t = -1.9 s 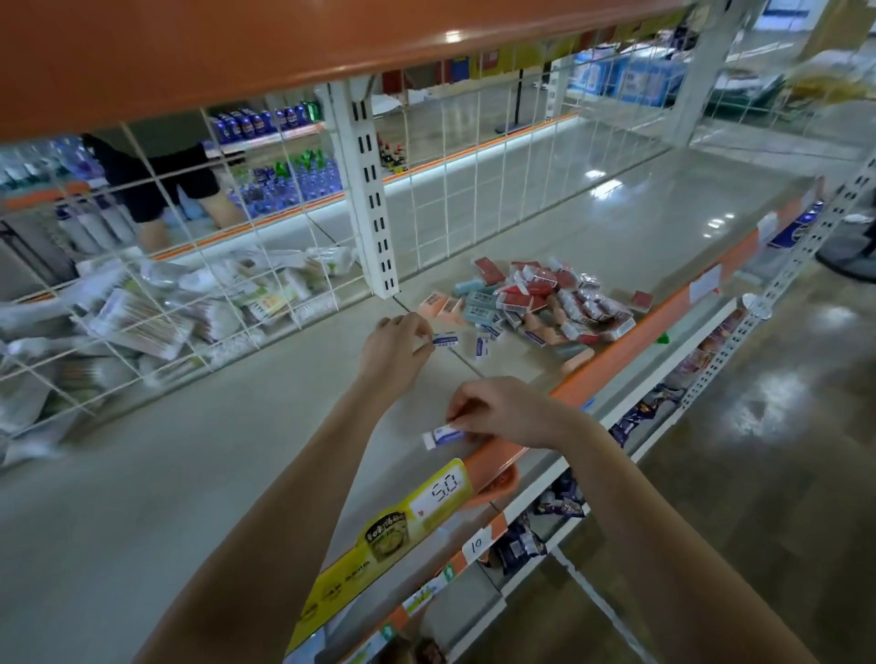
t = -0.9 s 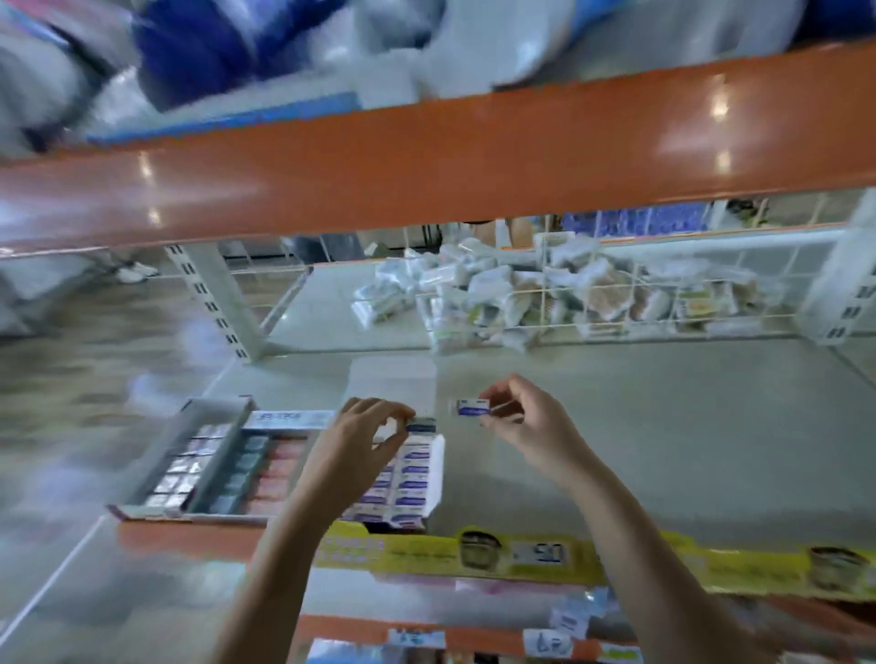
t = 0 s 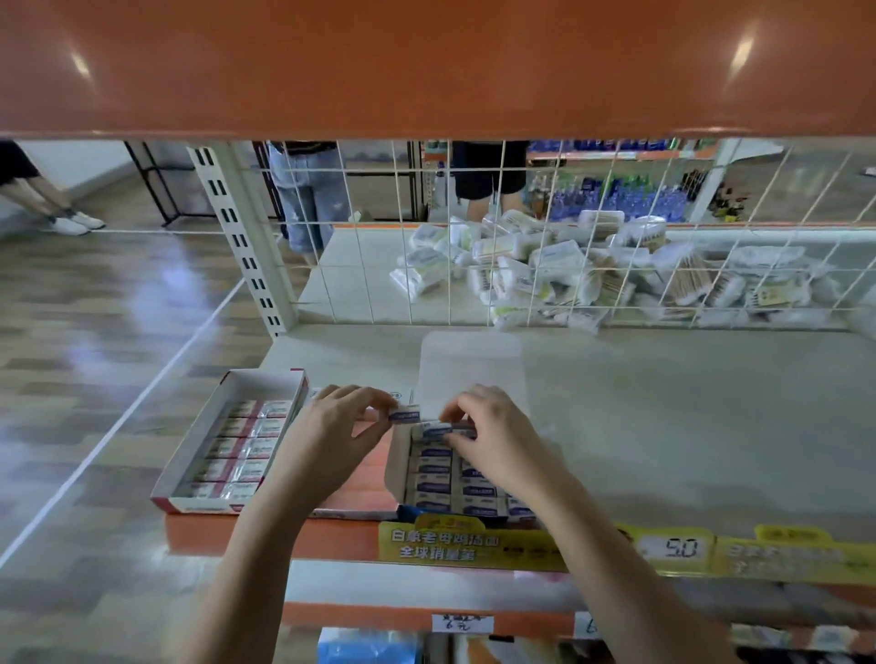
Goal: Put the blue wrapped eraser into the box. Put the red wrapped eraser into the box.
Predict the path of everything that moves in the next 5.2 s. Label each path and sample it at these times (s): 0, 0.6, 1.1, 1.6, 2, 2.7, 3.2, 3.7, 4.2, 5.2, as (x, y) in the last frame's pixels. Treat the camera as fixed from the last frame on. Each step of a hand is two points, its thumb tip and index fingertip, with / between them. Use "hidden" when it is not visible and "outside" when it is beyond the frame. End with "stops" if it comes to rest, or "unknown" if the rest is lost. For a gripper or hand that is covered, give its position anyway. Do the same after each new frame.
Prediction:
blue and white wrapped eraser: (404, 413) (405, 419) (421, 420) (444, 428) (450, 429) hidden hidden hidden hidden hidden
blue and white wrapped eraser: (438, 430) (438, 431) (452, 422) (477, 433) stops
left hand: (387, 417)/(395, 402) (388, 420)/(395, 404) (408, 414)/(414, 403) (470, 418)/(471, 406) (473, 423)/(476, 409) (473, 420)/(473, 410) (640, 391)/(646, 366) outside outside outside
right hand: (441, 428)/(442, 415) (431, 426)/(432, 418) (441, 425)/(439, 404) (527, 415)/(521, 396) (528, 423)/(523, 406) (529, 423)/(523, 405) (651, 406)/(648, 377) outside outside outside

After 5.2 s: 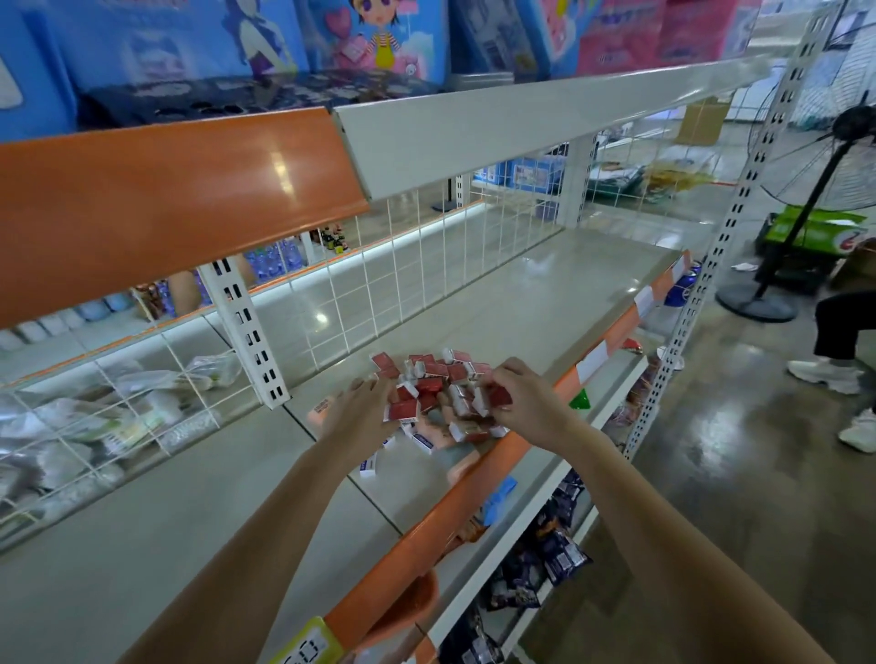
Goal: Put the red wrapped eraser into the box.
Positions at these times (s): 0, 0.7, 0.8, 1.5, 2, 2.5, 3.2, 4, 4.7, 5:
red and white wrapped eraser: (401, 409) (309, 513) (261, 550) hidden hidden hidden hidden hidden hidden hidden
red and white wrapped eraser: (498, 396) (353, 489) (307, 524) hidden hidden hidden hidden hidden hidden hidden
left hand: (402, 415)/(394, 389) (287, 501)/(301, 507) (235, 540)/(251, 547) unknown
right hand: (495, 408)/(478, 383) (368, 474)/(361, 466) (326, 504)/(317, 501) outside unknown

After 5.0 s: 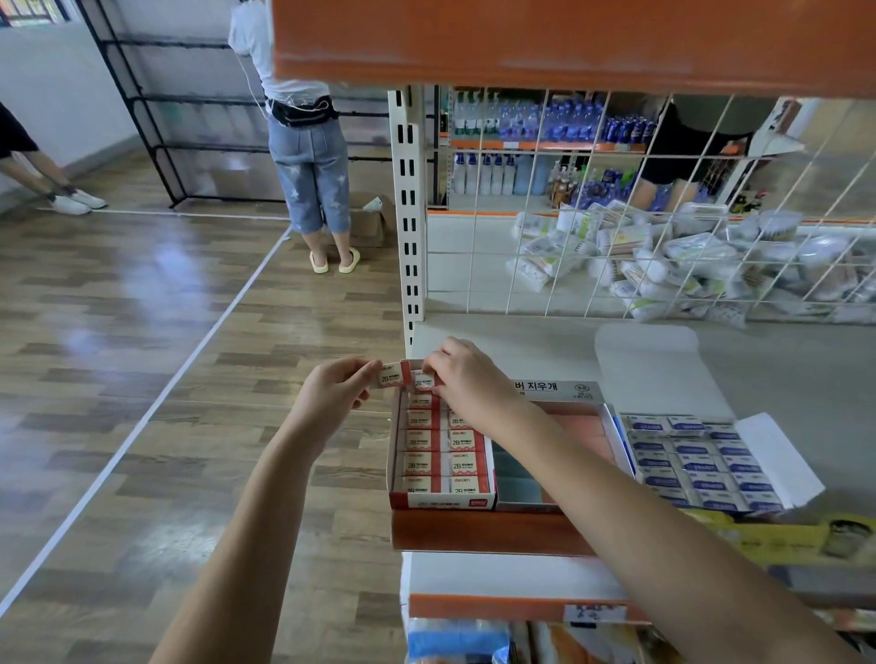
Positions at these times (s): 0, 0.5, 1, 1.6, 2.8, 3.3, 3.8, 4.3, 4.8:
red and white wrapped eraser: (393, 374) (398, 374) (427, 370) (459, 378) stops
red and white wrapped eraser: (423, 379) (426, 380) (424, 399) hidden hidden hidden hidden hidden hidden
left hand: (379, 361)/(388, 371) (382, 361)/(393, 375) (417, 351)/(419, 350) (452, 373)/(453, 362) (456, 372)/(455, 356) (457, 378)/(452, 361) (465, 374)/(455, 351) (467, 379)/(462, 350) (465, 384)/(456, 363)
right hand: (443, 374)/(432, 366) (439, 379)/(434, 380) (483, 357)/(481, 339) (475, 367)/(477, 360) stops

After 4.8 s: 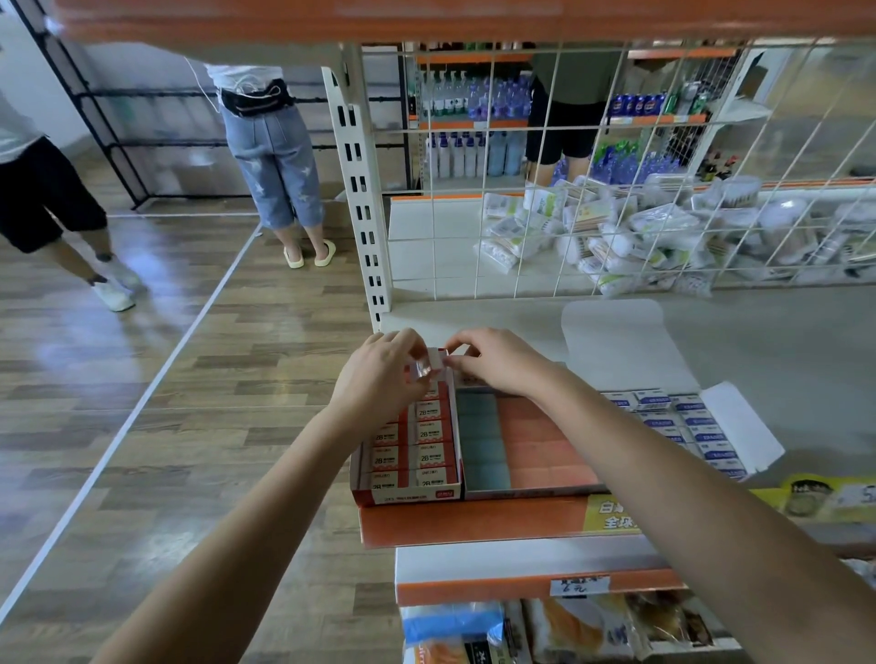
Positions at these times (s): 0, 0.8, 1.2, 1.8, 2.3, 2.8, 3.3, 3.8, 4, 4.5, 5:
left hand: (432, 373)/(421, 352) (444, 367)/(432, 349) (436, 367)/(443, 341) (437, 363)/(433, 359) (712, 343)/(703, 310) outside outside outside outside outside outside
right hand: (441, 356)/(441, 349) (443, 354)/(441, 350) (442, 354)/(441, 350) (447, 355)/(444, 345) (717, 348)/(707, 316) outside outside outside outside outside outside

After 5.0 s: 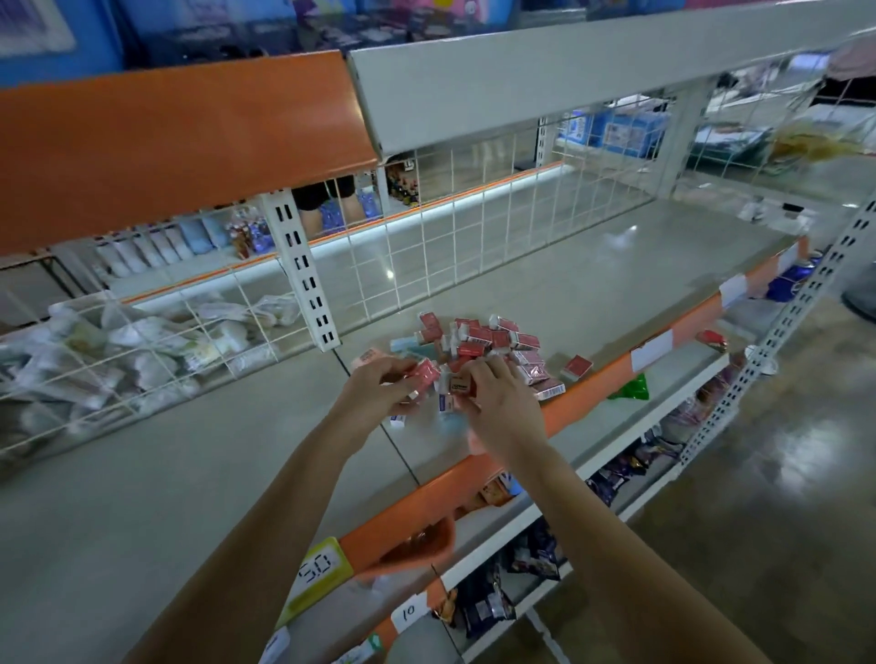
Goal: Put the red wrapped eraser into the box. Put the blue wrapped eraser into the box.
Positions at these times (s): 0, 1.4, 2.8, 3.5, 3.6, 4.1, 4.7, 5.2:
red and white wrapped eraser: (422, 375) outside hidden outside outside outside outside hidden
red and white wrapped eraser: (460, 385) outside outside outside outside outside hidden hidden
left hand: (426, 380)/(425, 366) outside unknown
right hand: (458, 389)/(463, 366) outside unknown

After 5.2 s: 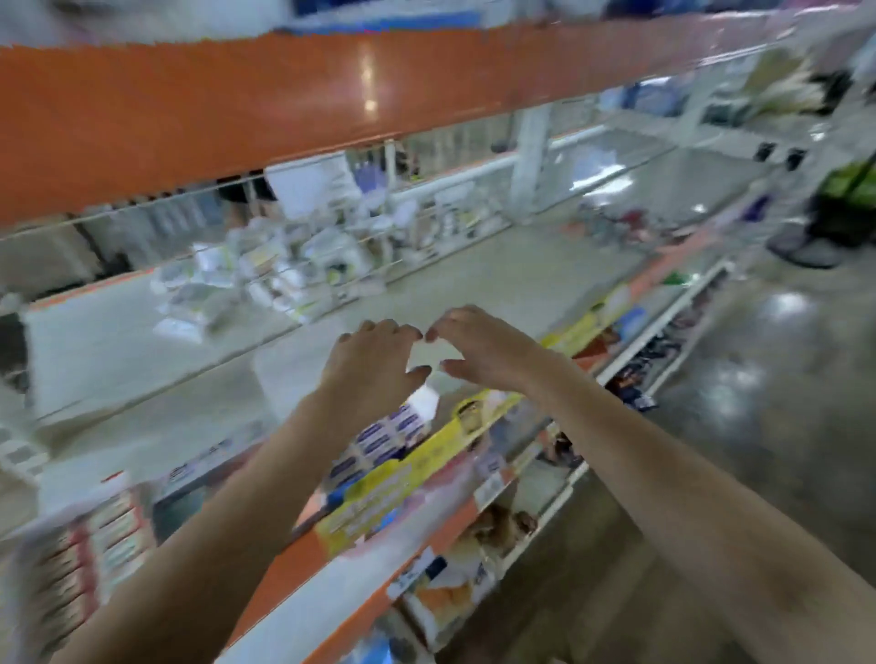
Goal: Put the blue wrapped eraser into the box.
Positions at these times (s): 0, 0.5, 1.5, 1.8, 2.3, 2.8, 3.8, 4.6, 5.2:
teal blue eraser: hidden hidden (626, 254) (607, 249) (515, 336) (312, 547) (194, 490) (219, 480) (241, 470)
salmon pink eraser: hidden hidden (666, 238) (637, 243) (548, 303) (362, 467) (229, 448) (244, 450) (263, 456)
left hand: (431, 359)/(422, 322) (622, 290)/(608, 274) (627, 257)/(614, 244) (606, 255)/(600, 245) (521, 348)/(503, 329) (322, 572)/(292, 544) (190, 490)/(185, 460) (209, 478)/(207, 451) (250, 456)/(245, 443)
right hand: (437, 355)/(425, 327) (663, 288)/(653, 273) (664, 236)/(657, 237) (634, 252)/(628, 237) (547, 324)/(546, 296) (365, 492)/(342, 469) (215, 455)/(204, 435) (229, 446)/(219, 437) (257, 437)/(241, 433)

